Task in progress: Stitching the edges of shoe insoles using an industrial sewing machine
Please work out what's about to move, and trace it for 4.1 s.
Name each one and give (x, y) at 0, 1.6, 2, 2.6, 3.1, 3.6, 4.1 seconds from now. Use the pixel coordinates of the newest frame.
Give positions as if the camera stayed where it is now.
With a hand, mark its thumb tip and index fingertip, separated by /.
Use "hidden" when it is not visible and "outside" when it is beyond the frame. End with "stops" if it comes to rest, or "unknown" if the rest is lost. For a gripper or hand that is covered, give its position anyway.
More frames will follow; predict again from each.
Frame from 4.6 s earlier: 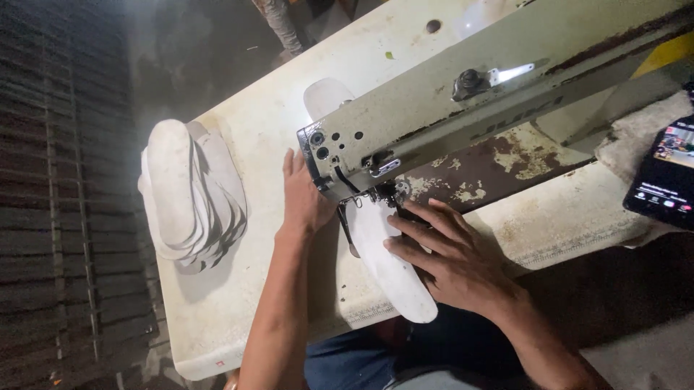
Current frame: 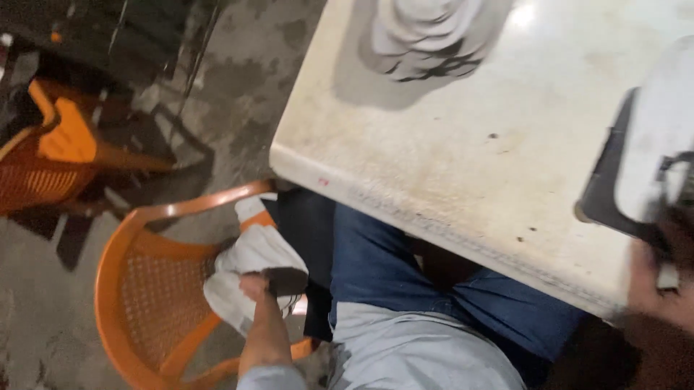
white shoe insole: (260, 256) hidden hidden (328, 222) (622, 297) (608, 276) (611, 275)
right hand: (654, 240)/(643, 239) (627, 241)/(653, 217) (621, 237)/(648, 215) (623, 241)/(645, 218) (631, 260)/(654, 235) (630, 249)/(633, 224) (639, 246)/(624, 219)

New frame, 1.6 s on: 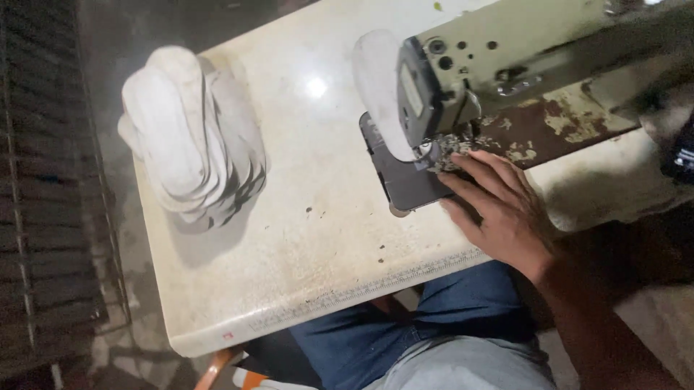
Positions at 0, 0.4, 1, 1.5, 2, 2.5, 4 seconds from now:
white shoe insole: (381, 92) (381, 92) (381, 92) (381, 92) (381, 92) (381, 92) (312, 87)
white shoe insole: hidden hidden (250, 361) (469, 242) (454, 233) (456, 230) (423, 216)
right hand: (445, 200)/(440, 175) (442, 199)/(439, 175) (442, 202)/(438, 179) (455, 211)/(442, 190) (452, 203)/(436, 188) (452, 197)/(429, 189) (445, 225)/(429, 203)

